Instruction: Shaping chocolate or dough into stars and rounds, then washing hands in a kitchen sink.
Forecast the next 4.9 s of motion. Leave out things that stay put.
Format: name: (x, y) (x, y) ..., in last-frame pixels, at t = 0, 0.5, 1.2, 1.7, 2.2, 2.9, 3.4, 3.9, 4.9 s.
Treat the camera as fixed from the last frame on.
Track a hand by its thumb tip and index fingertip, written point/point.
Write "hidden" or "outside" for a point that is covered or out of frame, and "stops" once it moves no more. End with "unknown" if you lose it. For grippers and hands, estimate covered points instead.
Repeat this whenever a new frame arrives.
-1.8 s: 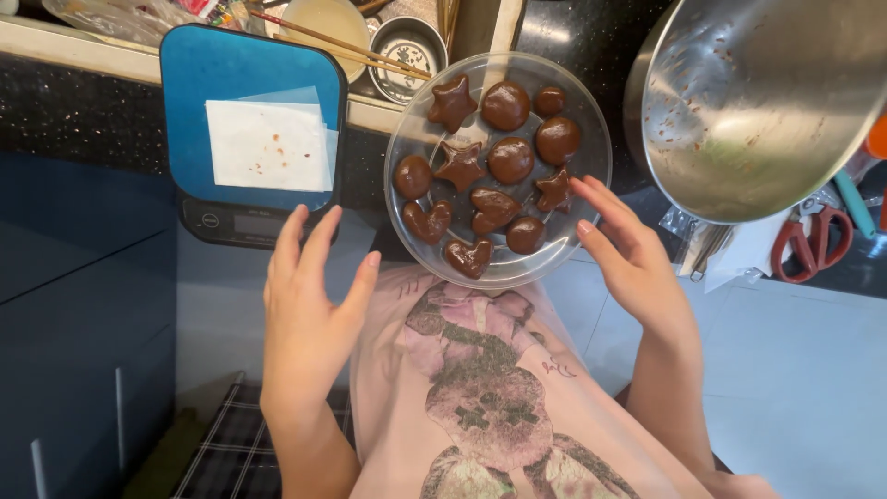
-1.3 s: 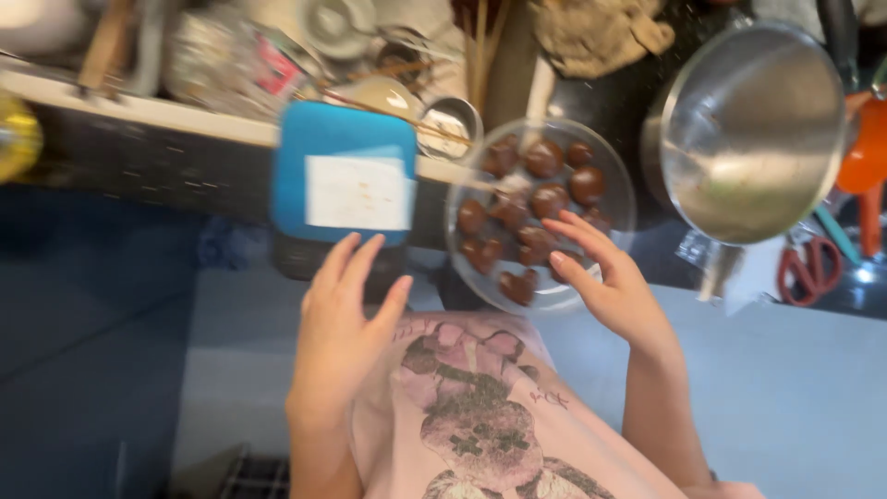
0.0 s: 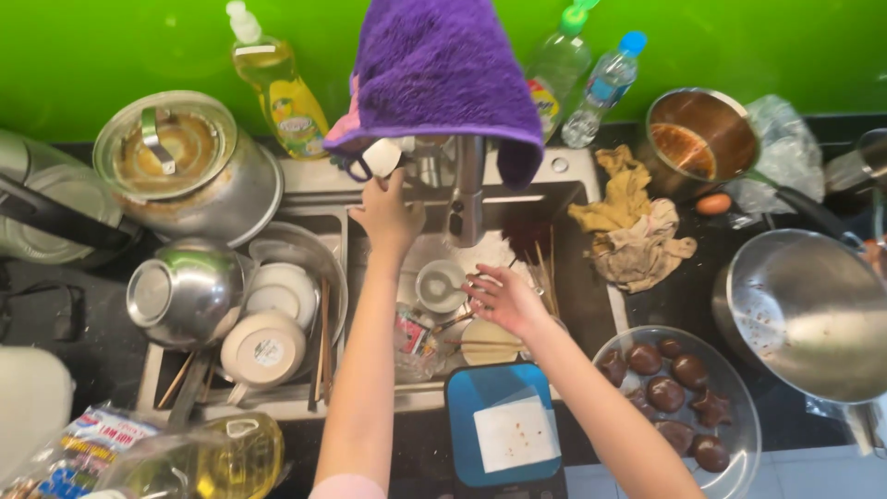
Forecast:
metal faucet handle: (423, 166) (431, 179) (431, 179) (431, 179) (431, 179) (431, 179) (431, 179) (431, 179) (426, 187)
left hand: (411, 209)/(403, 176) (450, 278)/(468, 271) (437, 275)/(451, 277) (452, 277)/(470, 272) (455, 259)/(463, 257) (447, 283)/(459, 276) (482, 276)/(458, 266) (443, 261)/(452, 256) (464, 284)/(475, 278)
right hand: (492, 272)/(477, 268) (468, 266)/(462, 275) (453, 290)/(444, 290) (460, 273)/(464, 283) (461, 276)/(455, 271) (456, 255)/(454, 262) (450, 270)/(455, 277) (451, 268)/(452, 262) (419, 201)/(420, 203)

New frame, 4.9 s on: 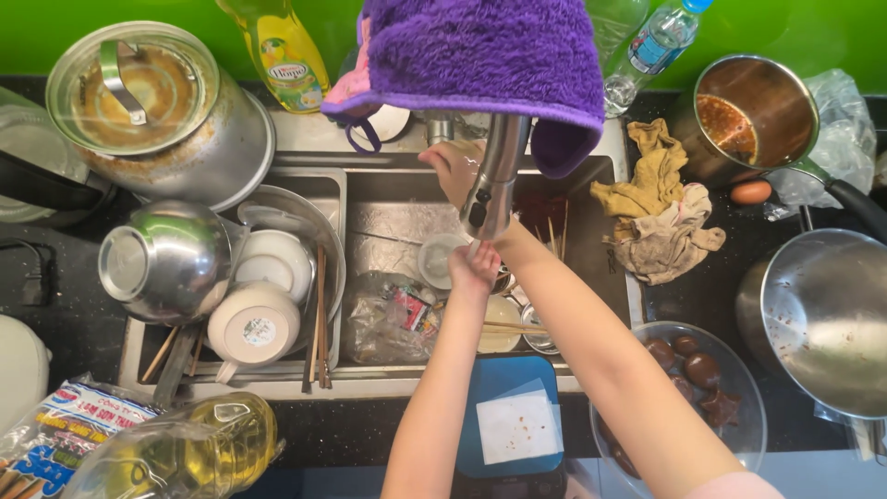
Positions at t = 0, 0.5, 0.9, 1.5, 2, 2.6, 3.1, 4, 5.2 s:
dish soap bottle with green cap: (615, 28) (615, 28) (615, 28) (584, 75) (611, 79) (496, 249) (510, 235) (510, 219) (479, 233)
left hand: (466, 246)/(477, 241) (459, 239)/(470, 236) (499, 258)/(469, 234) (492, 256)/(472, 238) (487, 241)/(471, 223) (429, 231)/(447, 224) (426, 239)/(442, 237) (423, 241)/(445, 235) (437, 231)/(448, 231)
right hand: (426, 154)/(427, 157) (453, 209)/(453, 192) (500, 224)/(503, 212) (538, 77)/(599, 57) (553, 90)/(579, 63) (529, 257)/(509, 210) (521, 244)/(496, 224) (521, 238)/(501, 223) (495, 257)/(478, 215)

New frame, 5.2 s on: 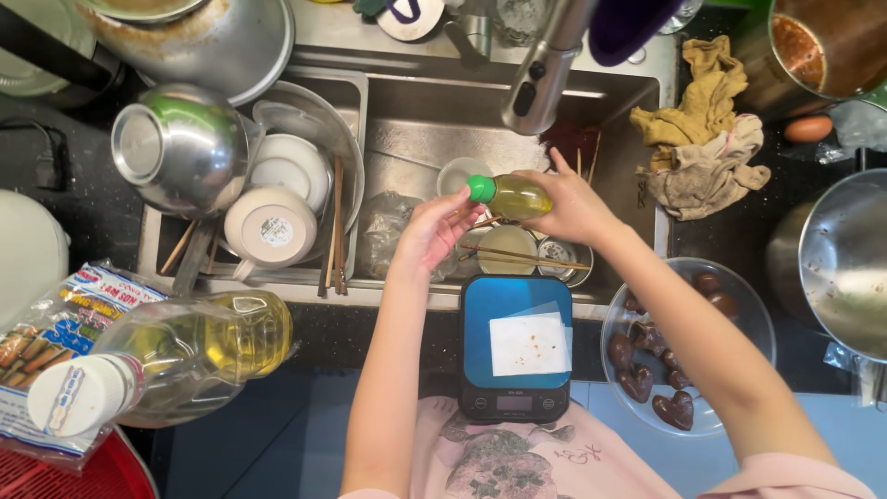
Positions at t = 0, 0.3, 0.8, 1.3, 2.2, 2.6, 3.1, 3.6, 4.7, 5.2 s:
dish soap bottle with green cap: (524, 197) (544, 199) (632, 108) (616, 57) hidden hidden hidden hidden hidden hidden
left hand: (463, 192)/(474, 193) (484, 182)/(497, 181) (513, 198)/(534, 210) (512, 171)/(539, 180) (477, 183)/(461, 166) (435, 162)/(445, 160) (442, 159)/(456, 151) (508, 211)/(482, 180) (509, 210)/(501, 192) (429, 170)/(429, 171)
right hand: (521, 226)/(508, 179) (534, 222)/(539, 174) (625, 84)/(664, 63) (601, 47)/(668, 14) (484, 182)/(446, 178) (461, 184)/(434, 184) (453, 196)/(437, 192) (479, 161)/(472, 194) (501, 199)/(482, 184) (433, 238)/(459, 198)

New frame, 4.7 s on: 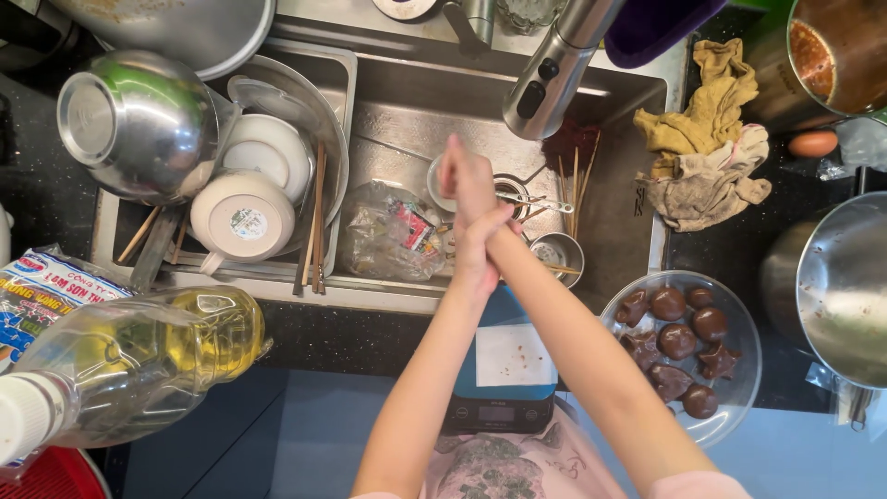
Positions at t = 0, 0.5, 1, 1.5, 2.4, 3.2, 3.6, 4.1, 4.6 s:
left hand: (499, 207)/(492, 186) (417, 157)/(416, 159) (509, 221)/(476, 198) (395, 164)/(411, 171) (387, 187)/(404, 198) (511, 223)/(491, 198) (385, 164)/(400, 180) (467, 193)/(481, 186) (468, 188)/(481, 174)
right hand: (492, 192)/(472, 175) (417, 233)/(447, 191) (456, 160)/(454, 192) (413, 252)/(438, 206) (437, 215)/(409, 211) (503, 224)/(479, 202) (429, 225)/(415, 211) (497, 163)/(491, 154) (447, 75)/(443, 30)

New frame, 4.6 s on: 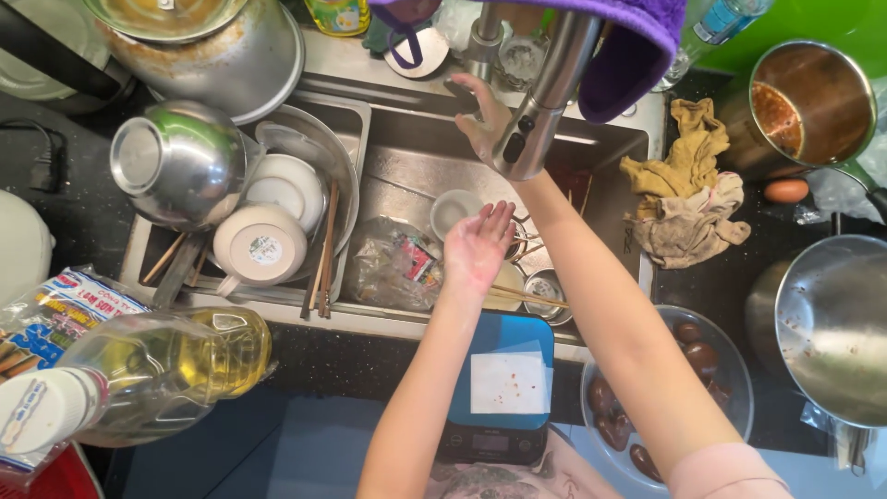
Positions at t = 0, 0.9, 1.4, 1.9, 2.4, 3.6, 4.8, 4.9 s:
left hand: (475, 219)/(488, 205) (459, 203)/(462, 195) (482, 198)/(481, 208) (470, 200)/(475, 194) (481, 200)/(468, 200) (431, 214)/(457, 211) (461, 171)/(467, 161) (452, 187)/(458, 174)
right hand: (458, 117)/(454, 79) (464, 184)/(456, 196) (474, 199)/(472, 207) (473, 190)/(466, 195) (459, 206)/(460, 214) (464, 192)/(453, 199) (452, 215)/(459, 199) (451, 207)/(452, 192)

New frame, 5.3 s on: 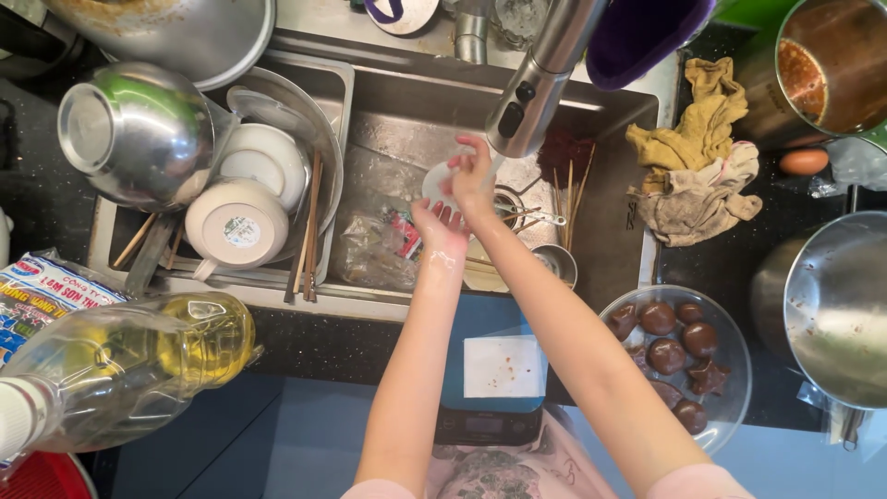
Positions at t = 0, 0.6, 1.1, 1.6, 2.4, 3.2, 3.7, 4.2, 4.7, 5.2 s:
purple towel: (642, 39) (642, 39) (642, 39) (642, 39) (642, 39) outside outside outside stops
metal faucet handle: (468, 40) (468, 40) (468, 40) (450, 39) (487, 6) stops
left hand: (425, 197)/(441, 200) (469, 174)/(480, 170) (438, 167)/(448, 150) (463, 203)/(470, 196) (450, 210)/(440, 196) outside outside outside (401, 296)/(356, 261) (342, 329)/(317, 297)
right hand: (460, 147)/(448, 151) (496, 151)/(476, 164) (448, 176)/(443, 167) (456, 58)/(439, 65) (481, 203)/(488, 192) outside outside outside (442, 274)/(441, 223) (417, 290)/(410, 238)

